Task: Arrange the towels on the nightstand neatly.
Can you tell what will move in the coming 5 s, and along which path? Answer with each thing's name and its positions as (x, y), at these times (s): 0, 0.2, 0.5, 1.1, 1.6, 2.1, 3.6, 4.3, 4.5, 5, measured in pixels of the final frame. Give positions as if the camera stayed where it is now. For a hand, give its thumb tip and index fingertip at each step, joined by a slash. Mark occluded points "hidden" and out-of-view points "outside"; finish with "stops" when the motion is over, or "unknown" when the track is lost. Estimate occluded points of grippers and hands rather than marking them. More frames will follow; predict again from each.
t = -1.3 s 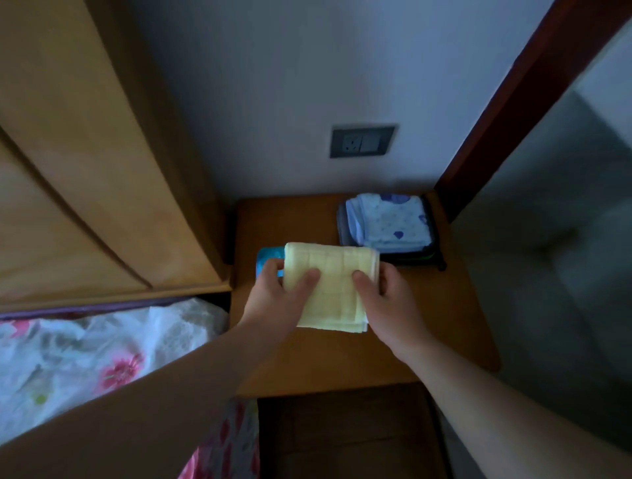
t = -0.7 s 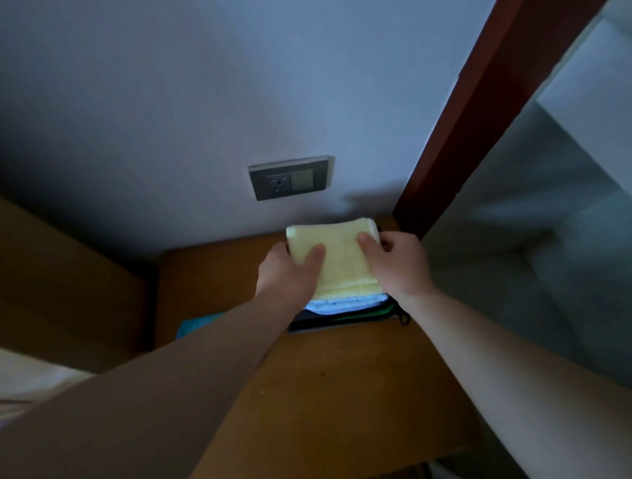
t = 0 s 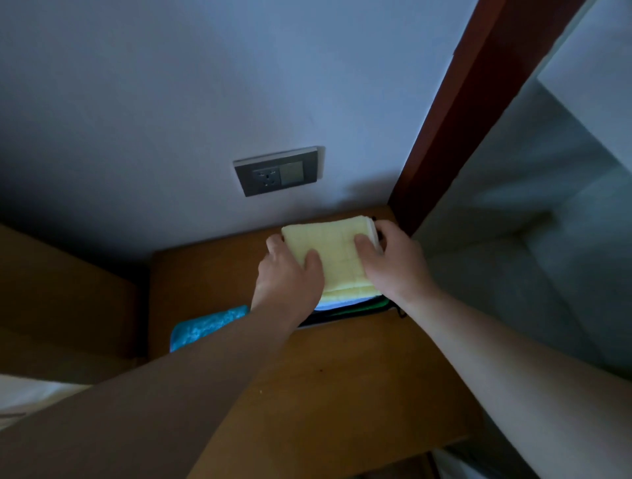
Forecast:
folded turquoise towel: (205, 329) (205, 329) (205, 329) (205, 329) (205, 329) (205, 329) (221, 345) (214, 346) (202, 302) (314, 247)
left hand: (313, 250)/(286, 241) (328, 222)/(302, 185) (337, 246)/(319, 214) (313, 256)/(292, 221) (325, 268)/(314, 230) (337, 267)/(328, 230) (195, 341)/(182, 310) (201, 349)/(195, 332) (190, 300)/(187, 285) (302, 230)/(275, 224)
right hand: (359, 234)/(363, 232) (352, 218)/(358, 194) (341, 249)/(345, 220) (355, 253)/(365, 219) (337, 262)/(340, 226) (334, 261)/(347, 224) (200, 326)/(202, 301) (215, 338)/(215, 314) (202, 295)/(207, 279) (334, 223)/(342, 221)

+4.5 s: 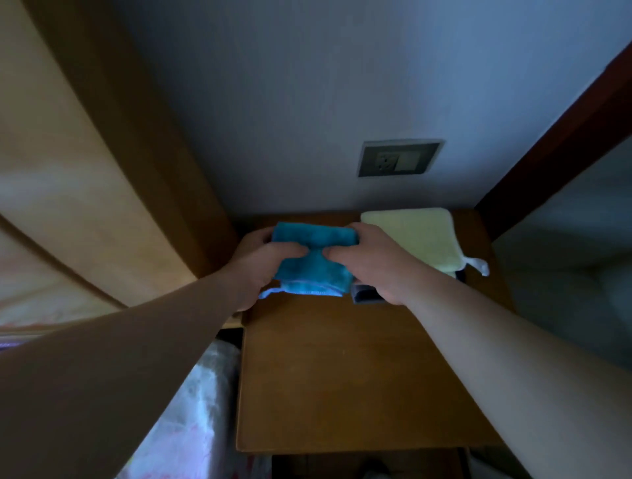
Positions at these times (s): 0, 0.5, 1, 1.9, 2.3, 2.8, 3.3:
folded turquoise towel: (314, 259) (427, 226) (415, 233) (421, 239) stops
left hand: (310, 253)/(303, 241) (420, 209)/(388, 202) (399, 220)/(375, 207) (405, 233)/(394, 202) (397, 236)/(382, 204) (398, 237)/(386, 206) (401, 231)/(373, 248)
right hand: (323, 250)/(326, 239) (448, 208)/(451, 210) (428, 215)/(435, 219) (409, 228)/(408, 201) (416, 231)/(419, 203) (414, 234)/(416, 205) (439, 230)/(438, 244)

